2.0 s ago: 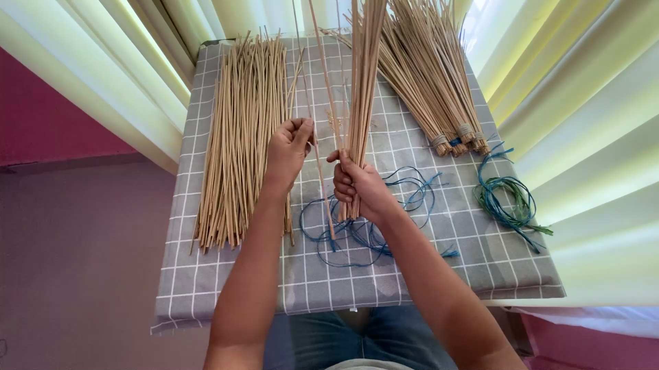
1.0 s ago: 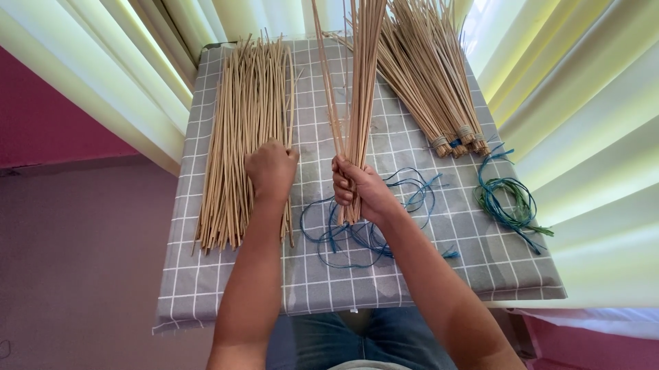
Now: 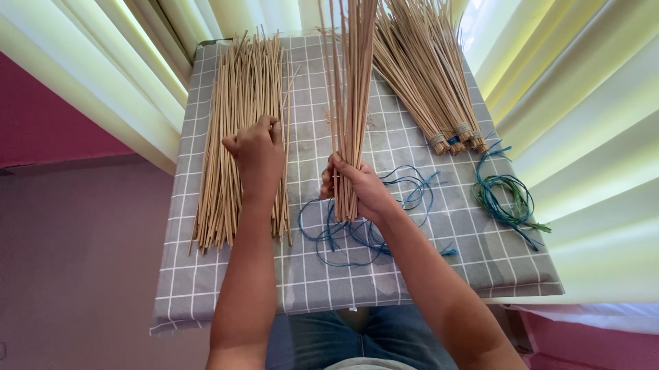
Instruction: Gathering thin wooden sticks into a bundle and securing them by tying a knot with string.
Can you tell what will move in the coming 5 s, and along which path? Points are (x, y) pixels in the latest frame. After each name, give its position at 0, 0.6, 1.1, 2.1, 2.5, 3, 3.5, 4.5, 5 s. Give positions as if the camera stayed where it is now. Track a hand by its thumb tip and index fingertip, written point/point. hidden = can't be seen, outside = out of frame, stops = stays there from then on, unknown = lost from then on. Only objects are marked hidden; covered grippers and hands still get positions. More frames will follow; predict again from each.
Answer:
bundle of thin wooden sticks: (353, 108) (357, 108) (340, 108) (351, 107) (353, 107) (361, 107) (332, 108) (354, 108) (360, 107)
thin wooden stick: hidden hidden hidden hidden hidden (280, 117) (302, 119) hidden hidden
thin wooden stick: hidden hidden hidden hidden hidden hidden hidden (284, 128) (290, 117)
left hand: (276, 127)/(275, 126) (285, 157)/(278, 161) (322, 129)/(322, 132) (278, 149)/(269, 153) (278, 148)/(268, 152) (286, 123)/(282, 129) (307, 122)/(302, 126) (283, 153)/(276, 156) (295, 126)/(290, 129)
right hand: (330, 155)/(326, 166) (338, 152)/(332, 162) (333, 158)/(325, 170) (330, 156)/(330, 170) (331, 156)/(328, 170) (339, 150)/(334, 162) (321, 165)/(329, 178) (334, 155)/(330, 165) (340, 151)/(333, 159)

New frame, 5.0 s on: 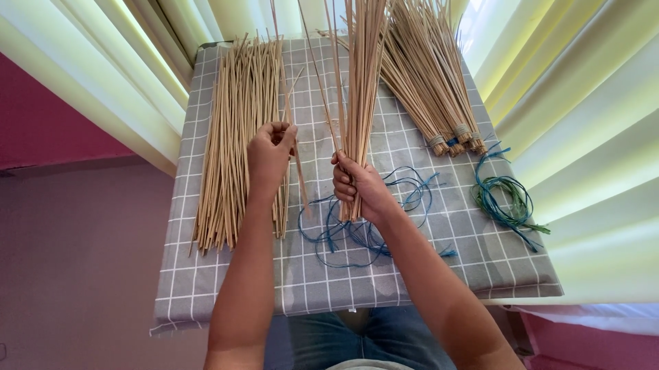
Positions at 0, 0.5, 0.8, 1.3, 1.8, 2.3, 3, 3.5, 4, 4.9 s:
bundle of thin wooden sticks: (359, 108) (343, 108) (339, 108) (351, 111) (356, 111) (338, 112) (341, 111) (342, 112) (345, 111) (334, 111)
thin wooden stick: (290, 118) (307, 119) (314, 119) hidden hidden hidden hidden hidden hidden hidden
thin wooden stick: hidden hidden hidden hidden hidden hidden hidden hidden (290, 132) (306, 115)
left hand: (295, 127)/(290, 130) (310, 125)/(306, 127) (318, 128)/(312, 130) (292, 153)/(281, 159) (286, 141)/(283, 146) (293, 138)/(292, 136) (273, 153)/(277, 151) (276, 154)/(281, 149) (279, 152)/(275, 152) (307, 122)/(307, 123)
right hand: (340, 151)/(333, 160) (325, 164)/(334, 174) (324, 164)/(334, 175) (331, 158)/(331, 164) (338, 153)/(330, 159) (326, 159)/(330, 173) (326, 159)/(334, 173) (328, 160)/(334, 172) (328, 158)/(329, 168) (324, 162)/(329, 178)

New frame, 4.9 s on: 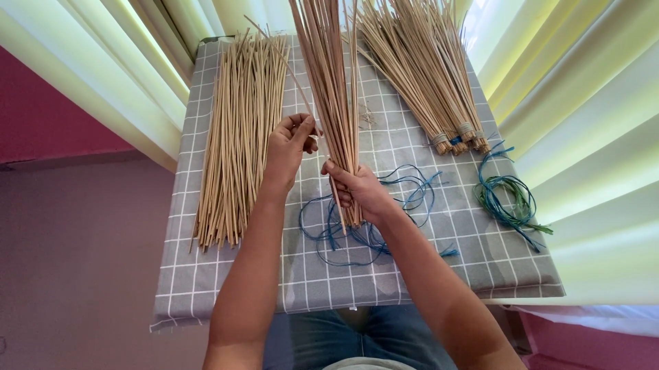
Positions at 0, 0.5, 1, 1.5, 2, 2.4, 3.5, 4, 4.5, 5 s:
bundle of thin wooden sticks: (338, 108) (350, 107) (358, 107) (344, 107) (355, 108) (357, 107) (356, 107) (355, 108) (355, 107) (365, 107)
thin wooden stick: hidden hidden (296, 114) (315, 115) hidden hidden hidden hidden hidden hidden
left hand: (310, 119)/(310, 119) (279, 148)/(267, 146) (301, 124)/(297, 126) (322, 127)/(317, 128) (285, 153)/(273, 152) (278, 143)/(264, 144) (273, 143)/(262, 146) (271, 142)/(262, 144) (262, 146)/(254, 145) (319, 123)/(318, 124)
right hand: (327, 159)/(332, 175) (332, 155)/(335, 168) (332, 155)/(330, 165) (330, 158)/(334, 171) (334, 155)/(330, 164) (334, 156)/(331, 164) (333, 157)/(331, 164) (333, 157)/(331, 165) (333, 157)/(331, 164) (336, 153)/(335, 158)

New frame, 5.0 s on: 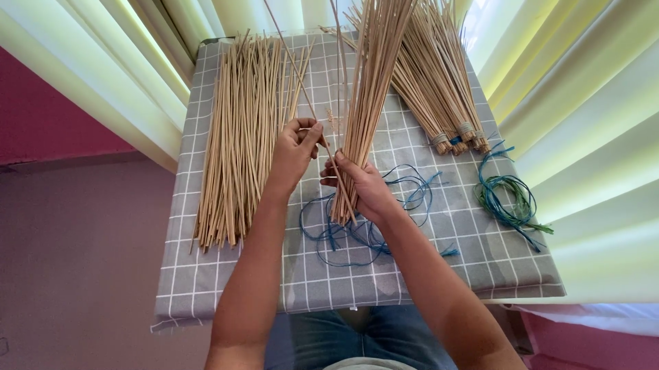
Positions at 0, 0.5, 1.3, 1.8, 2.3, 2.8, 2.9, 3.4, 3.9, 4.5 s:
bundle of thin wooden sticks: (366, 108) (352, 110) (358, 112) (360, 109) (361, 106) (349, 109) (331, 107) (317, 64) (322, 65) (307, 58)
left hand: (320, 124)/(319, 125) (325, 126)/(324, 128) (210, 212)/(176, 219) (203, 195)/(194, 196) (256, 186)/(207, 181) (289, 149)/(292, 121) (281, 105)/(323, 95) (347, 50)/(344, 85) (350, 78)/(336, 89) (336, 80)/(330, 96)
right hand: (336, 153)/(335, 158) (339, 152)/(334, 159) (342, 155)/(332, 154) (342, 155)/(333, 152) (344, 153)/(334, 150) (334, 158)/(332, 164) (323, 171)/(330, 181) (308, 151)/(321, 152) (328, 157)/(325, 143) (313, 164)/(321, 149)

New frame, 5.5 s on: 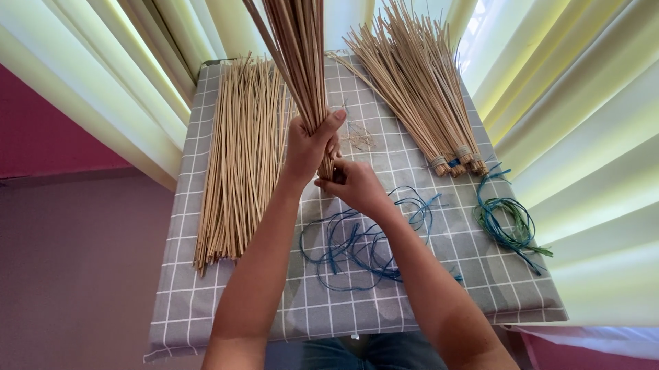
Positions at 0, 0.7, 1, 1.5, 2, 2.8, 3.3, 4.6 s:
bundle of thin wooden sticks: (310, 87) (310, 86) (320, 87) (327, 87) (334, 83) (325, 87) (323, 88) (258, 92)
left hand: (344, 108)/(335, 137) (340, 107)/(330, 132) (350, 113)/(340, 137) (355, 126)/(342, 147) (360, 130)/(340, 152) (357, 128)/(338, 151) (355, 135)/(339, 156) (320, 117)/(310, 151)
right hand: (320, 186)/(332, 183) (321, 190)/(328, 186) (320, 188)/(327, 185) (320, 196)/(334, 188) (319, 196)/(332, 190) (316, 193)/(336, 193) (322, 205)/(331, 191) (323, 197)/(331, 168)

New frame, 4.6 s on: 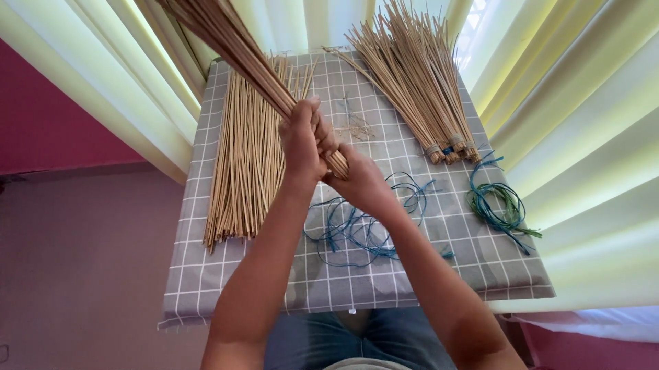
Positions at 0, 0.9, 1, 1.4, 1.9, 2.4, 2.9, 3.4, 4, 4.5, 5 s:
bundle of thin wooden sticks: (263, 79) (297, 120) (270, 131) (186, 203) (191, 227) (236, 260) (224, 268) (218, 278) (207, 297) (210, 294) (228, 276)
loose blue string: (369, 216) (369, 216) (369, 216) (369, 216) (369, 216) (369, 216) (369, 216) (369, 216) (363, 204) (352, 199) (379, 182)
left hand: (317, 100)/(308, 131) (318, 202)/(290, 194) (352, 221)/(355, 213) (355, 258)/(363, 249) (337, 257)/(341, 258) (355, 244)/(358, 232) (358, 269)/(364, 249) (344, 255)/(352, 239) (345, 283)/(351, 264) (343, 282)/(358, 255) (336, 239)/(328, 226)
right hand: (322, 179)/(330, 153) (357, 220)/(370, 232) (349, 233)/(358, 245) (340, 299)/(365, 300) (342, 286)/(364, 292) (385, 198)/(343, 204) (399, 265)/(400, 257) (402, 230)/(402, 229) (361, 207)/(358, 200) (355, 190)/(355, 185) (400, 157)/(395, 150)

